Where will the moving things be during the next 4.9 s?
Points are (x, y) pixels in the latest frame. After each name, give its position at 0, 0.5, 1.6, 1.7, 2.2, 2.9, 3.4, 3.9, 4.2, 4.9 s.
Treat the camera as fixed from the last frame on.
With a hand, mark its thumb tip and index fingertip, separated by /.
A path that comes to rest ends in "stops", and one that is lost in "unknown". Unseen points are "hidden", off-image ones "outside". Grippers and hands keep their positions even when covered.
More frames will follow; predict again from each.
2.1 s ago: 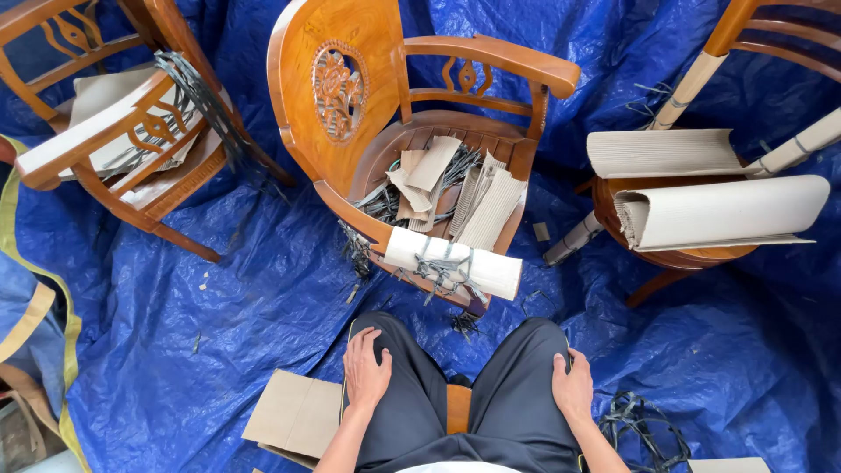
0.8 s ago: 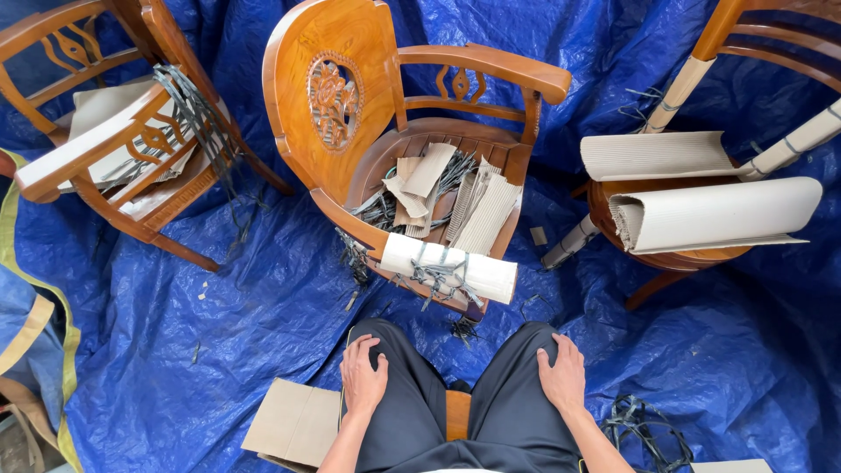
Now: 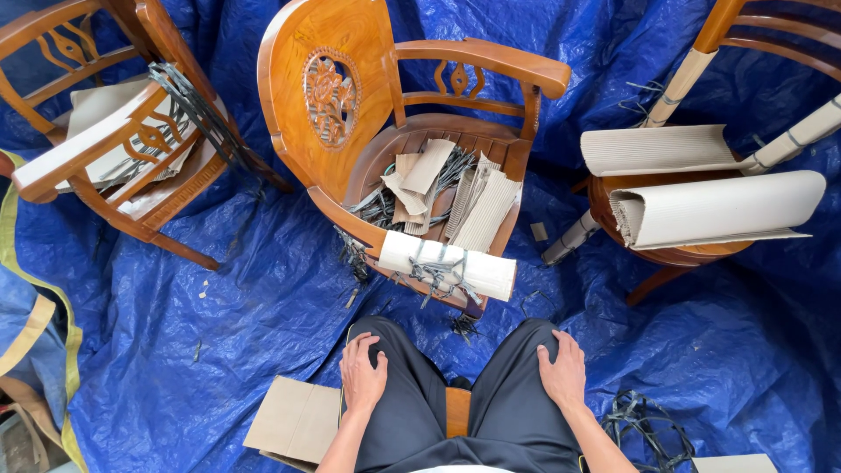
left hand: (380, 354)/(375, 339) (380, 354)/(375, 339) (380, 350)/(375, 335) (380, 338)/(375, 325) (412, 211)/(410, 203) (418, 230)/(414, 238) (419, 235)/(416, 244) stops
right hand: (541, 349)/(556, 331) (541, 348)/(556, 332) (540, 349)/(555, 332) (541, 348)/(555, 333) (513, 267)/(514, 255) (458, 209)/(459, 207) (444, 204)/(450, 201) (456, 204)/(461, 207) (450, 206)/(454, 203) (444, 203)/(452, 201)

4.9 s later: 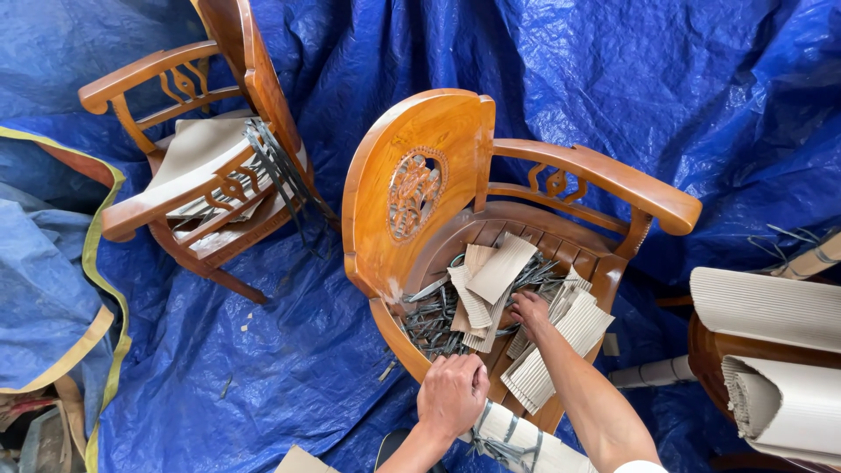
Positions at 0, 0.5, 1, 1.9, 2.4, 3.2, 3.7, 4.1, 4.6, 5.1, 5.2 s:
grey plastic tying strip: (509, 328) (510, 330) (513, 307) (521, 326) (528, 380) (526, 395) (523, 390) stops
left hand: (483, 367)/(476, 376) (484, 369)/(478, 377) (481, 364)/(475, 374) (475, 353)/(467, 361) stops
right hand: (513, 293)/(521, 289) (511, 294)/(517, 291) (522, 294)/(528, 296) (551, 318)/(546, 334) (530, 393)/(538, 401) (524, 407)/(534, 415) stops

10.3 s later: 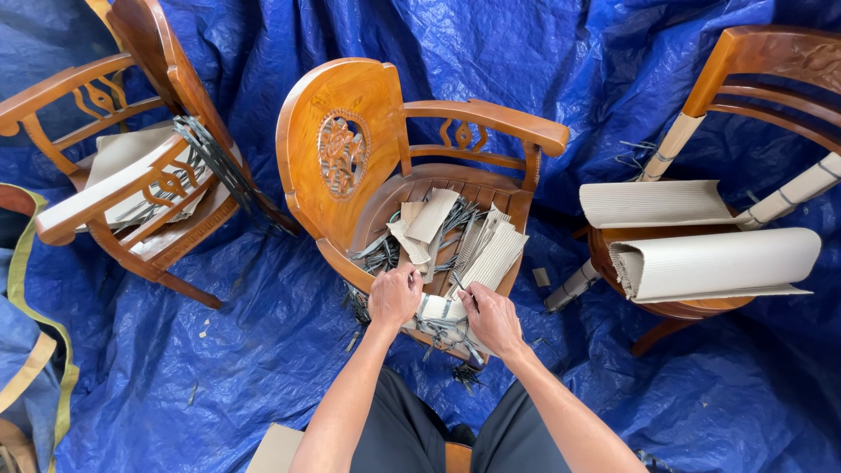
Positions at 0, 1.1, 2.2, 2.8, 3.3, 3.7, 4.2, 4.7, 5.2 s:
left hand: (416, 273)/(412, 277) (420, 276)/(415, 279) (460, 276)/(458, 282) (461, 274)/(457, 286) (465, 274)/(457, 284) (465, 276)/(458, 282) (465, 279)/(454, 284) (463, 277)/(451, 283) (450, 284)/(442, 290)
right hand: (460, 293)/(468, 300) (461, 293)/(471, 302) (463, 290)/(466, 289) (467, 293)/(466, 289) (467, 294)/(467, 291) (469, 294)/(472, 297) (466, 293)/(470, 296) (463, 285)/(463, 282) (453, 287)/(455, 290)

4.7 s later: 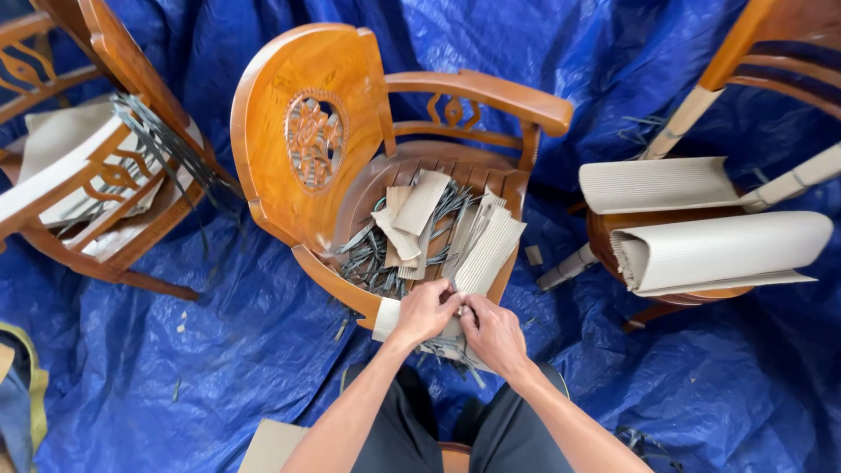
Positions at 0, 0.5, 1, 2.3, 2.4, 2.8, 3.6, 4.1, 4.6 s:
grey plastic tying strip: (461, 305) (450, 309) (460, 324) (474, 317) (476, 316) (474, 309) (510, 301) (501, 328) (440, 347)
left hand: (464, 295)/(451, 300) (450, 303)/(441, 307) (443, 305)/(432, 313) (438, 322)/(429, 296) (440, 324)/(430, 296) (454, 332)/(439, 303) (368, 300)/(353, 292) (369, 314)/(361, 311) (464, 279)/(456, 269)
right hand: (465, 308)/(465, 304) (455, 310)/(456, 311) (459, 323)/(463, 328) (484, 328)/(485, 326) (484, 326)/(485, 323) (492, 318)/(491, 317) (504, 315)/(501, 315) (500, 336)/(488, 337) (455, 316)/(453, 313)

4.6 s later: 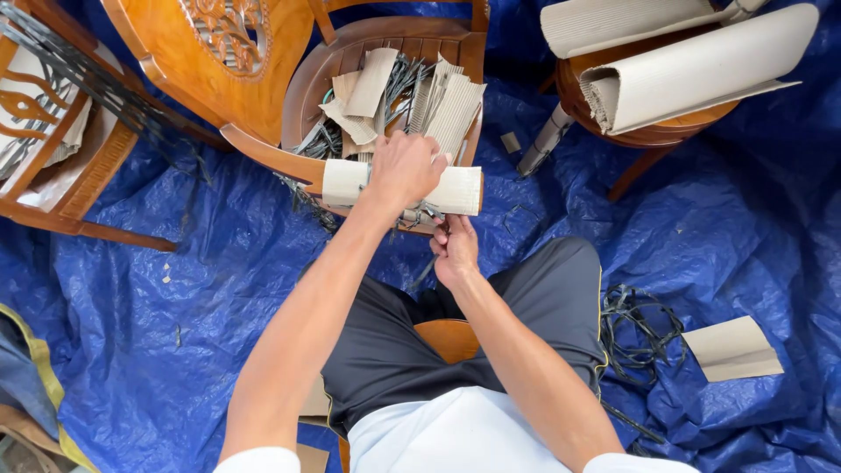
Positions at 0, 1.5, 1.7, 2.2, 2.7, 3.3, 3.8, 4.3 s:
grey plastic tying strip: (438, 239) (443, 216) (446, 219) (459, 209) (463, 196) (459, 196) (453, 183) (461, 182)
left hand: (447, 154)/(438, 149) (469, 151)/(459, 150) (478, 146)/(470, 148) (443, 176)/(439, 175) (440, 191)/(442, 188) (436, 208)/(436, 207) (449, 190)/(444, 188) (451, 202)/(442, 164)
right hand: (448, 210)/(446, 207) (446, 231)/(445, 229) (456, 237)/(448, 229) (468, 217)/(457, 196) (459, 200)/(456, 194) (464, 190)/(458, 181) (456, 184)/(449, 181) (458, 183)/(455, 192)

